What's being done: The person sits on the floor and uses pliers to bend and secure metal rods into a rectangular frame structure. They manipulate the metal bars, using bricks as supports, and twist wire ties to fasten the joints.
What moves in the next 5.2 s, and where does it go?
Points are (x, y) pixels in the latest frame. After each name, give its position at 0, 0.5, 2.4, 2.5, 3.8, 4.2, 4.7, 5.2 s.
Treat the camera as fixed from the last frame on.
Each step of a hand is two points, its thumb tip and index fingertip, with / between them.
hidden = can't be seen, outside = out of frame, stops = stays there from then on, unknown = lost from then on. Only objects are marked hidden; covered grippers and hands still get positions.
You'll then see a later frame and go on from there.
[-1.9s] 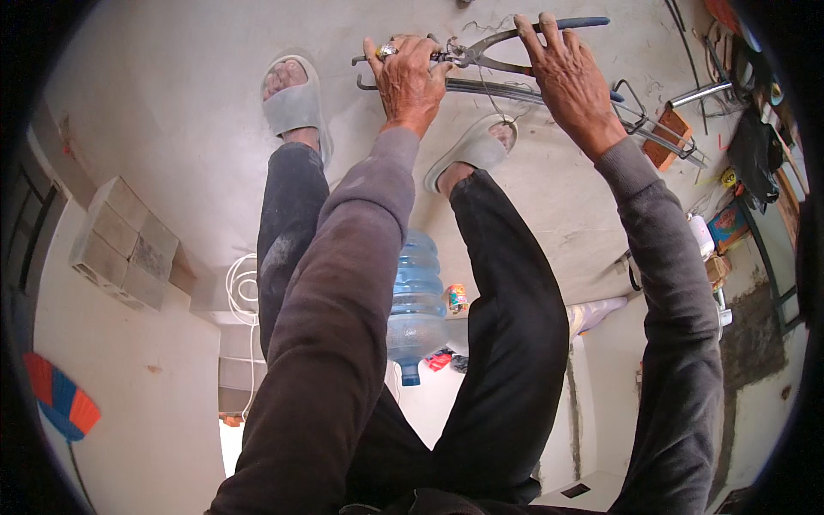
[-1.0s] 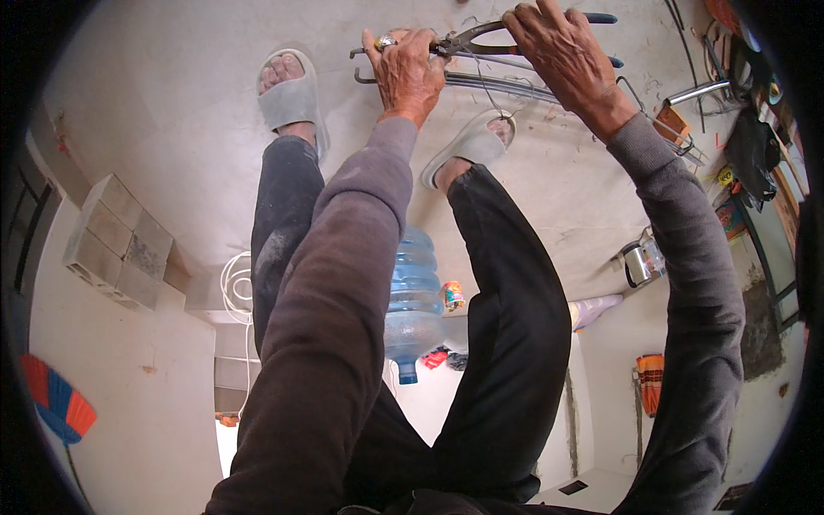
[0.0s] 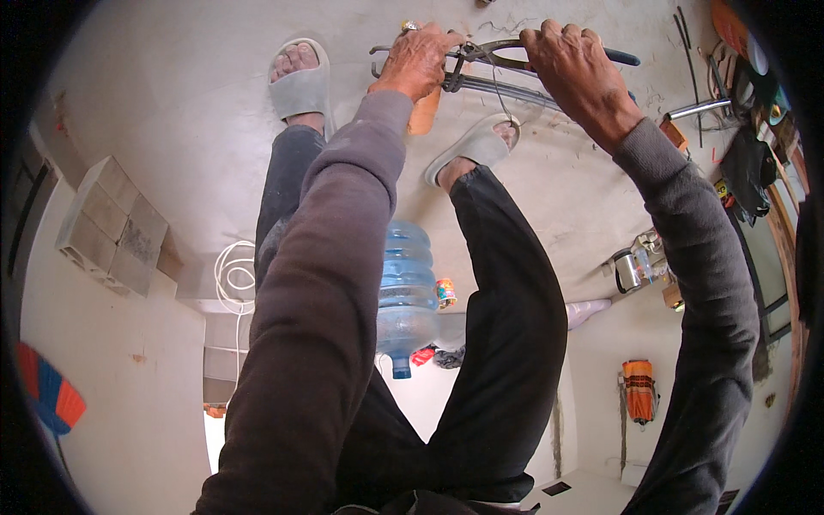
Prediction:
blue-handled pincer pliers: (515, 54) (516, 58) (515, 96) (515, 95) (523, 68) (526, 79) (508, 97) (505, 104)
steel rebar frame with stirrups: (534, 93) (532, 92) (534, 77) (534, 77) (540, 97) (546, 96) stops
thin tie wire piece: (497, 88) (495, 89) hidden hidden (502, 47) (519, 51) (502, 85) (489, 106)
left hand: (445, 59)/(463, 40) (448, 66)/(462, 40) (492, 85)/(516, 47) (497, 88)/(521, 50) (462, 76)/(472, 46) (463, 72)/(472, 46) (453, 75)/(468, 47) (449, 78)/(466, 47)
right hand: (547, 55)/(542, 35) (539, 59)/(548, 52) (506, 87)/(496, 120) (507, 87)/(498, 120) (560, 76)/(557, 61) (566, 111)/(565, 109) (528, 143)/(533, 152) (523, 156)/(530, 161)

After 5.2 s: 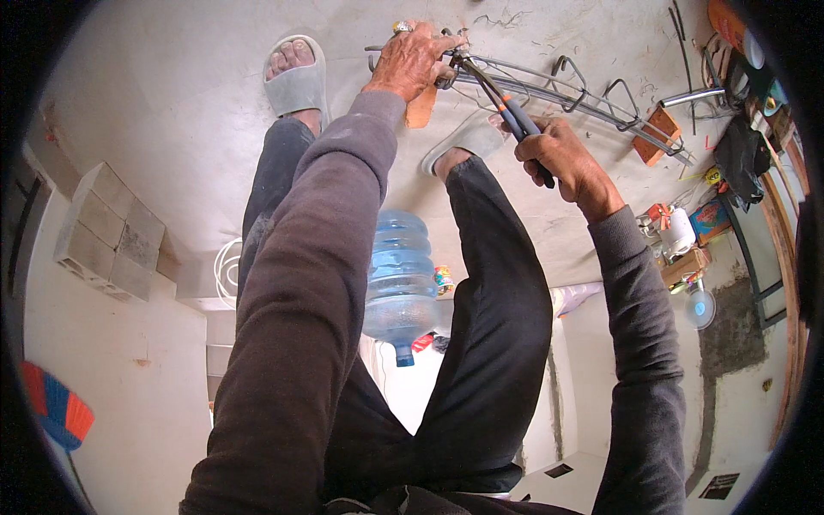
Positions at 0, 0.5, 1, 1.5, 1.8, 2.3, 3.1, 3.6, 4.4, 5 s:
blue-handled pincer pliers: (503, 99) (506, 102) (505, 103) (520, 107) (533, 101) (522, 67) (520, 72) (524, 93) (531, 98) (526, 67)
thin tie wire piece: (487, 99) (488, 98) (489, 97) (491, 73) (492, 60) (494, 39) (497, 43) (505, 57) (512, 47) (517, 40)
left hand: (447, 71)/(463, 41) (448, 71)/(462, 40) (450, 69)/(461, 39) (508, 97)/(538, 67) (519, 90)/(532, 77) (448, 53)/(440, 21) (462, 78)/(462, 45) (460, 76)/(462, 46) (506, 97)/(525, 67) (465, 78)/(469, 35)
right hand: (521, 150)/(529, 155) (525, 149)/(522, 148) (535, 134)/(492, 135) (538, 117)/(518, 132) (544, 119)/(557, 104) (563, 80)/(571, 77) (571, 87)/(561, 77) (555, 122)/(540, 126) (549, 103)/(540, 126) (566, 80)/(571, 70)

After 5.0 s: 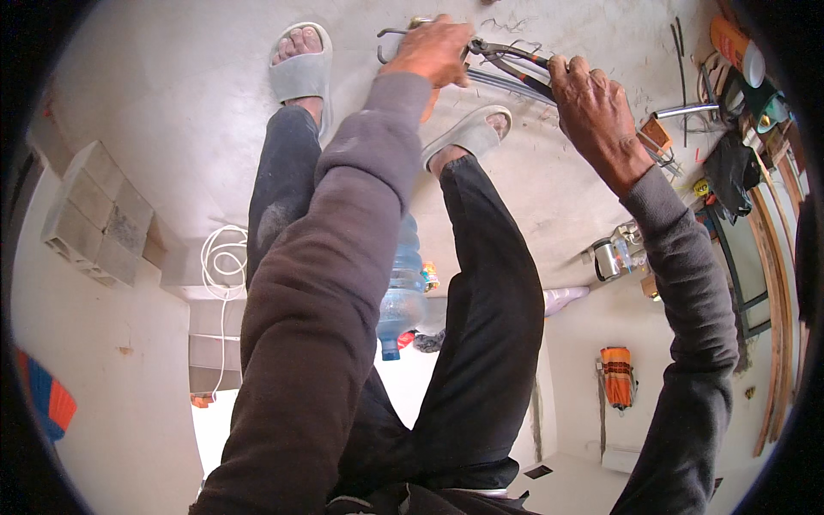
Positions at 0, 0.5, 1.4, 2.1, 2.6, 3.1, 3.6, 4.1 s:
blue-handled pincer pliers: (528, 70) (518, 72) (528, 95) (533, 74) (536, 83) (534, 78) (536, 73) (545, 86)
left hand: (467, 76)/(474, 35) (458, 67)/(455, 48) (505, 79)/(529, 49) (522, 78)/(530, 41) (508, 78)/(524, 59) (507, 77)/(530, 35) (508, 71)/(522, 48) (519, 86)/(551, 48)
right hand: (566, 85)/(571, 75) (571, 93)/(557, 68) (552, 110)/(537, 134) (571, 87)/(572, 88) (560, 97)/(568, 92) (573, 95)/(566, 105) (566, 88)/(569, 76) (567, 111)/(556, 120)

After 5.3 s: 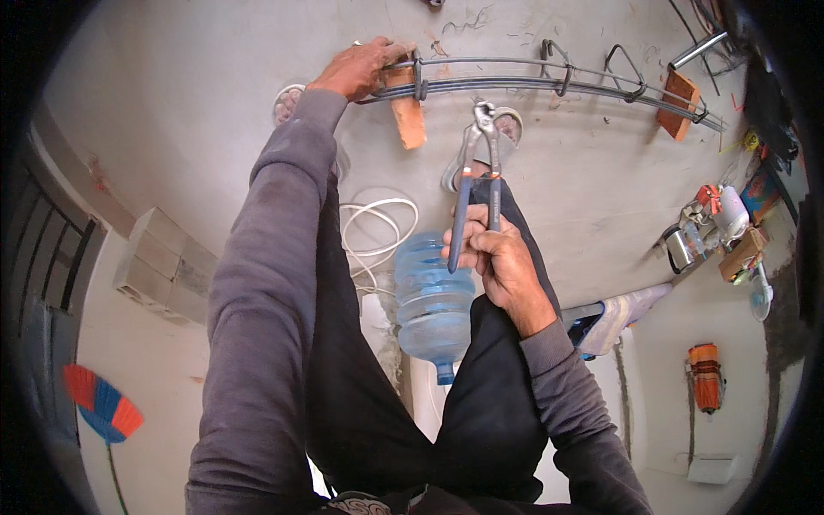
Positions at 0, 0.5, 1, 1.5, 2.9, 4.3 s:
thin tie wire piece: (469, 139) (459, 148) (450, 151) (451, 151) (466, 148) (470, 146)
left hand: (381, 73)/(412, 45) (402, 75)/(416, 49) (406, 73)/(412, 55) (400, 70)/(408, 50) (344, 103)/(346, 103) (364, 117)/(368, 113)

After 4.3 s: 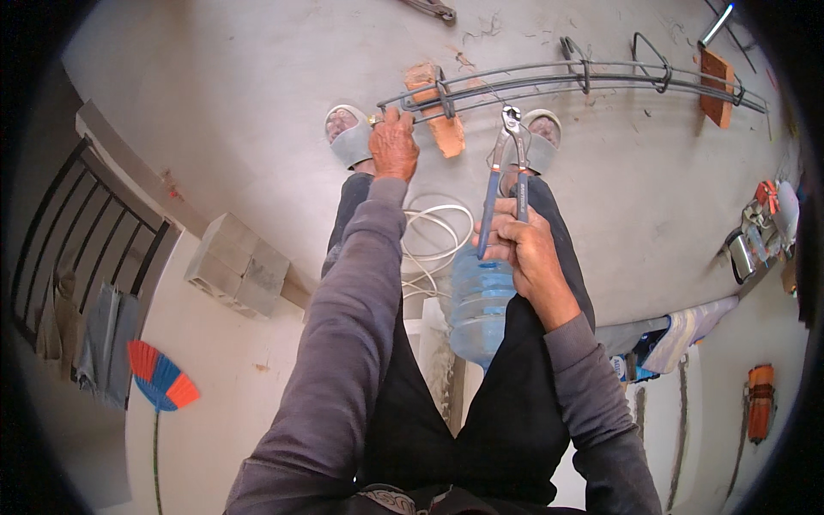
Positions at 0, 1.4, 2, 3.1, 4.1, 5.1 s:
blue-handled pincer pliers: (509, 174) (505, 172) (504, 172) (522, 183) (595, 156) (623, 195)
thin tie wire piece: (494, 149) (490, 149) (489, 151) (516, 158) (594, 146) (623, 183)
left hand: (406, 129)/(410, 125) (416, 128)/(422, 114) (454, 120)/(435, 114) (446, 116)/(435, 107) (445, 114)/(435, 108) (439, 113)/(429, 105)
right hand: (502, 227)/(489, 210) (503, 230)/(487, 211) (500, 231)/(488, 211) (509, 238)/(494, 217) (584, 184)/(578, 172) (634, 230)/(628, 219)

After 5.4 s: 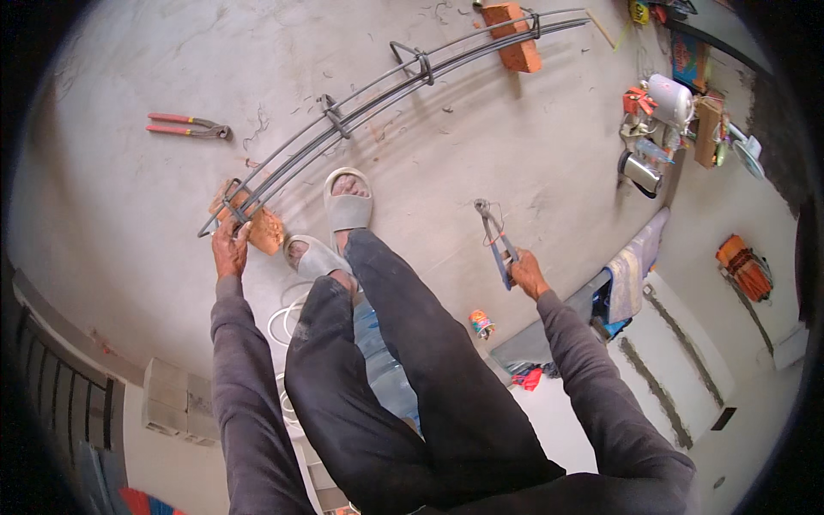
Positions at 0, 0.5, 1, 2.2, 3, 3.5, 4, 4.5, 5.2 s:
blue-handled pincer pliers: (497, 241) (510, 275) (455, 160) (440, 144) (443, 136) (447, 114) (453, 95) (452, 109) (449, 141)
steel rebar frame with stirrups: (358, 106) (360, 103) (356, 108) (376, 105) (372, 100) (325, 124) (312, 146) (323, 130) (361, 121)
thin tie wire piece: (493, 225) (510, 252) (450, 145) (435, 127) (437, 119) hidden hidden hidden hidden
left hand: (248, 223)/(242, 217) (251, 220)/(245, 215) (246, 225)/(240, 222) (247, 226)/(241, 229) (254, 217)/(242, 227) (258, 210)/(245, 203) (255, 208)/(244, 210) (255, 209)/(243, 211) (253, 223)/(245, 232)
right hand: (511, 266)/(502, 258) (517, 306)/(507, 294) (477, 186)/(465, 179) (455, 155)/(461, 158) (460, 153)/(465, 157) (466, 153)/(471, 153) (487, 141)/(491, 139) (488, 154)/(491, 150) (508, 182)/(510, 174)

